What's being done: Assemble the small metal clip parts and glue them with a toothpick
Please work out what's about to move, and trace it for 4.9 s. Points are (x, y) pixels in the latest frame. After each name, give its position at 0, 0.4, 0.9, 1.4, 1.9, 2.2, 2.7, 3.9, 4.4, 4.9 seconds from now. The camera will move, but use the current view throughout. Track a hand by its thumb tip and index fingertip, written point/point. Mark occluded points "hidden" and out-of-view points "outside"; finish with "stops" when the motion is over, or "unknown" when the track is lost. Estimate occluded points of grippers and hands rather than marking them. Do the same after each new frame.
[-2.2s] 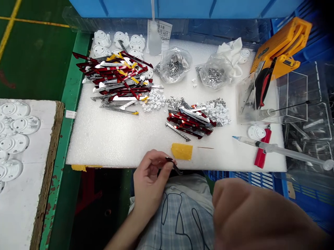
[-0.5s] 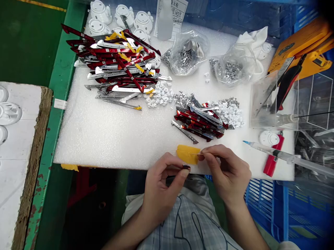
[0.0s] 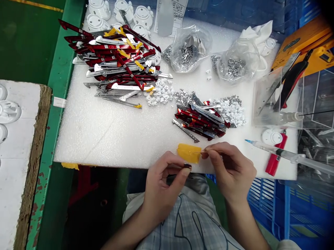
wooden toothpick: (204, 153) (216, 156) (206, 160) (206, 160) (214, 159) (203, 153) (208, 162) (206, 159) (207, 154) (207, 161)
left hand: (189, 167)/(189, 170) (190, 166)/(189, 169) (190, 167)/(191, 170) (189, 167)/(190, 170) (189, 165)/(187, 167) (187, 165)/(184, 165) stops
right hand: (206, 151)/(203, 154) (222, 152)/(217, 154) (214, 155)/(209, 157) (213, 155)/(208, 157) (224, 153)/(218, 156) (206, 153)/(205, 154) (221, 160)/(218, 158) (219, 156)/(215, 156) (210, 154)/(208, 155) (215, 160)/(212, 161)

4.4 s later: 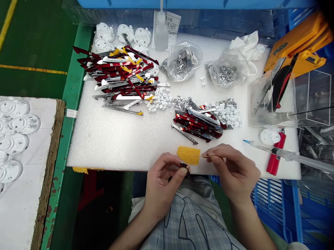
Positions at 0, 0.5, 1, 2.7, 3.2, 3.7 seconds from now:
wooden toothpick: (205, 156) (204, 161) (200, 163) (217, 153) stops
long thin metal rod: (312, 112) (312, 112) (312, 112) (312, 110) (281, 137) (238, 174)
right hand: (208, 155)/(206, 156) (211, 160)/(208, 161) (208, 161)/(204, 161) (315, 110)/(327, 102) unknown

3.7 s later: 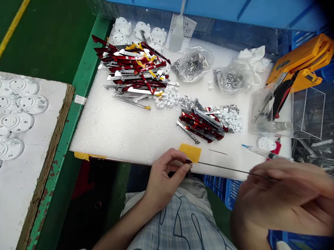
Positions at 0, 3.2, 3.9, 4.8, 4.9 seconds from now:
red and silver clip part: (188, 163) (197, 177) (198, 185) (198, 189) (199, 190)
long thin metal rod: (237, 171) (311, 129) stops
left hand: (191, 165)/(188, 164) (197, 173)/(194, 172) (205, 188)/(204, 190) (209, 198)/(204, 196) (210, 200)/(205, 198)

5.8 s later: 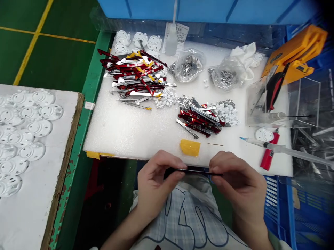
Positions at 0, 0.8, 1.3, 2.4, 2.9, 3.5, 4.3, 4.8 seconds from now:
red and silver clip part: (196, 171) (203, 173) (202, 173) (197, 172) (195, 171) (187, 160) stops
wooden toothpick: (215, 144) (215, 144) (215, 144) (215, 144) (215, 144) (214, 141) (201, 145) (200, 146)
left hand: (187, 169)/(185, 172) (198, 176)/(205, 174) (208, 180)/(202, 178) (197, 171)/(203, 172) (196, 168)/(201, 171) (188, 157)/(188, 159) stops
right hand: (207, 171)/(211, 174) (201, 171)/(203, 171) (200, 176)/(197, 170) (197, 171)/(197, 172) (196, 169)/(197, 172) (219, 143)/(216, 145) (205, 147)/(201, 148) (206, 147)/(203, 147)

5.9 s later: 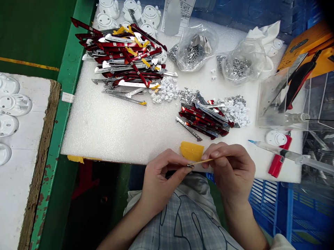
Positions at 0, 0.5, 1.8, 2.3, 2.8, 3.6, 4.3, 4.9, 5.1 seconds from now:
wooden toothpick: (208, 160) (208, 160) (216, 154) (205, 160) stops
left hand: (190, 167)/(193, 169) (191, 165)/(190, 168) (192, 160)/(187, 164) (193, 161)/(188, 164) (188, 163)/(188, 164) (188, 163)/(189, 162) (188, 162)/(188, 164) (189, 163)/(190, 166) (191, 163)/(190, 166)
right hand: (215, 156)/(213, 156) (217, 156)/(215, 156) (222, 153)/(221, 152) (216, 158)/(215, 156) (213, 158)/(214, 157) (216, 158)/(216, 156) (213, 157)/(213, 156) (211, 159)/(212, 158) (212, 159)/(211, 158)

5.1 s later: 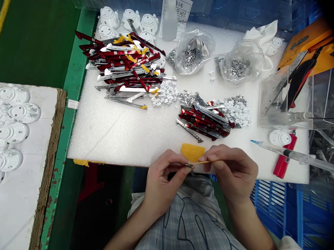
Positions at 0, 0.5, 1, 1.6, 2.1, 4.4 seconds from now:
wooden toothpick: (206, 162) (206, 162) (205, 162) (206, 162) (208, 161) (232, 153)
long thin metal rod: (324, 118) (324, 118) (324, 118) (324, 118) (324, 118) (266, 174)
right hand: (212, 161)/(211, 160) (214, 159)/(213, 159) (212, 160)/(211, 160) (213, 159)/(212, 158) (215, 157)/(214, 158) outside/(292, 169)

